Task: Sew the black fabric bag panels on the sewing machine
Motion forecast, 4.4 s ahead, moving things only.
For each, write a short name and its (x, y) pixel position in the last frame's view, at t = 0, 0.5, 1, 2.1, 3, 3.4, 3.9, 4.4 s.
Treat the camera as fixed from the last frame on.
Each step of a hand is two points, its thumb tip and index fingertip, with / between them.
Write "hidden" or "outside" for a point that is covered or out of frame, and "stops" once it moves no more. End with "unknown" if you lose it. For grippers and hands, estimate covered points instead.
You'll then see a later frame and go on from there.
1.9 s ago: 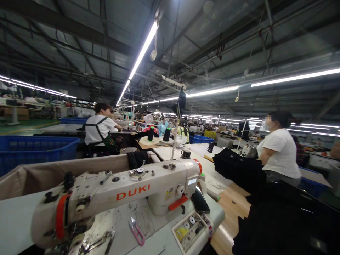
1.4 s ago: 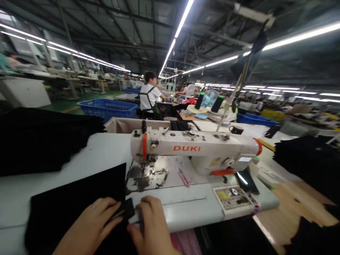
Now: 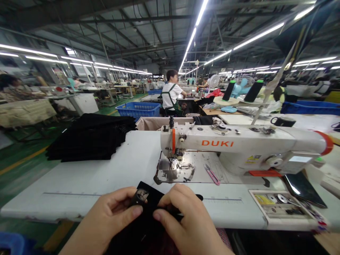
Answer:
black fabric bag panel: (146, 223) (147, 225) (147, 220) (150, 213) (147, 225) (135, 228) (138, 196) (141, 178)
left hand: (144, 207)/(150, 195) (142, 210)/(146, 197) (145, 209)/(139, 201) unknown
right hand: (162, 216)/(163, 213) (159, 215)/(162, 219) (165, 213)/(169, 211) (152, 231)/(158, 217) (158, 220)/(158, 216) (151, 223)/(149, 223) (162, 184)/(159, 182) (171, 181)/(168, 178)

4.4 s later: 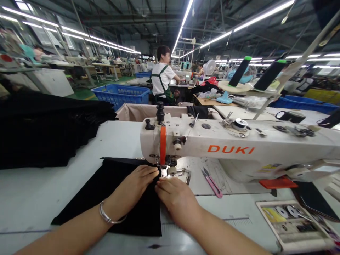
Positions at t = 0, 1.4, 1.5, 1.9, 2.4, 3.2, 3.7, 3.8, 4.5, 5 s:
black fabric bag panel: (114, 195) (118, 191) (118, 192) (119, 190) (120, 192) (120, 187) (121, 183) (120, 183) (125, 180) (125, 179)
left hand: (149, 179)/(161, 176) (136, 232)/(157, 214) (136, 227)/(155, 210) (131, 212)/(142, 199) (131, 223)/(153, 209) (147, 219)/(162, 210) (142, 208)/(162, 189) (143, 207)/(162, 188) (147, 216)/(160, 214) (147, 216)/(160, 214)
right hand: (158, 195)/(154, 190) (184, 195)/(170, 189) (176, 182)/(174, 179) (156, 252)/(161, 230) (153, 246)/(153, 242) (158, 226)/(157, 231) (159, 220)/(157, 226) (159, 221)/(156, 225) (165, 226)/(163, 230) (164, 224)/(159, 223)

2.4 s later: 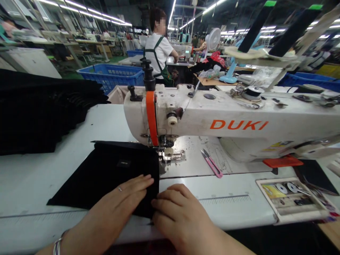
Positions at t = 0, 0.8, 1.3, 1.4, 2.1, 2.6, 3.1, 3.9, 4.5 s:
black fabric bag panel: (114, 176) (115, 170) (114, 167) (114, 166) (118, 163) (119, 162) (120, 155) (118, 131) (116, 131)
left hand: (128, 203)/(150, 190) (145, 199)/(160, 190) (140, 190)/(160, 171) (140, 188)/(160, 170) (145, 197)/(158, 194) (145, 197)/(158, 195) (145, 185)/(157, 186) (152, 148)/(157, 149) (151, 150)/(156, 152)
right hand: (151, 224)/(151, 220) (156, 206)/(155, 210) (156, 201)/(155, 206) (156, 201)/(154, 204) (163, 205)/(162, 209) (162, 204)/(157, 203) (161, 199)/(154, 193) (161, 173)/(155, 167) (170, 163)/(166, 166)

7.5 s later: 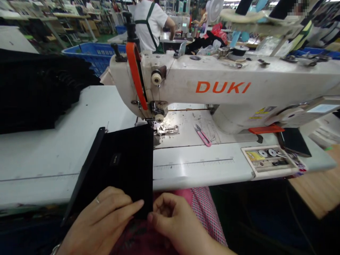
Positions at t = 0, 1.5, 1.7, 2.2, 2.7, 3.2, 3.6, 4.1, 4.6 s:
black fabric bag panel: (120, 170) (118, 154) (120, 148) (120, 130) (121, 118) (119, 108) (117, 106) (99, 131) (112, 162)
right hand: (142, 217)/(154, 216) (153, 181)/(149, 186) (154, 174)/(151, 181) (153, 160)/(147, 157) (157, 144)/(151, 140) (159, 140)/(153, 135) (159, 140)/(154, 138) (166, 133)/(163, 135) (168, 133)/(166, 135)

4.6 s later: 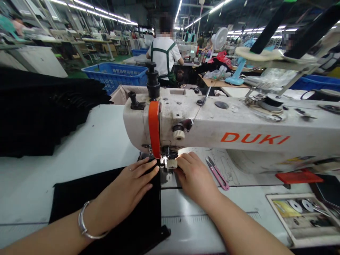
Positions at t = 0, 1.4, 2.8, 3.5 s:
black fabric bag panel: (109, 209) (110, 190) (120, 154) (120, 146)
left hand: (150, 180)/(161, 167) (152, 221)/(162, 205) (153, 174)/(158, 173) (157, 161)/(159, 163)
right hand: (178, 167)/(175, 169) (167, 205)/(158, 204) (165, 176)/(164, 177) (168, 169)/(160, 168)

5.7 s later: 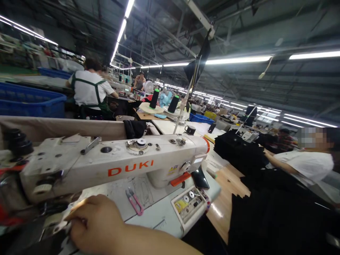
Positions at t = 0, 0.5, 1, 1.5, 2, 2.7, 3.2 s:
right hand: (70, 225)/(63, 219) (79, 223)/(66, 222) (76, 227)/(64, 237) (77, 226)/(66, 236) (69, 232)/(56, 241) outside unknown

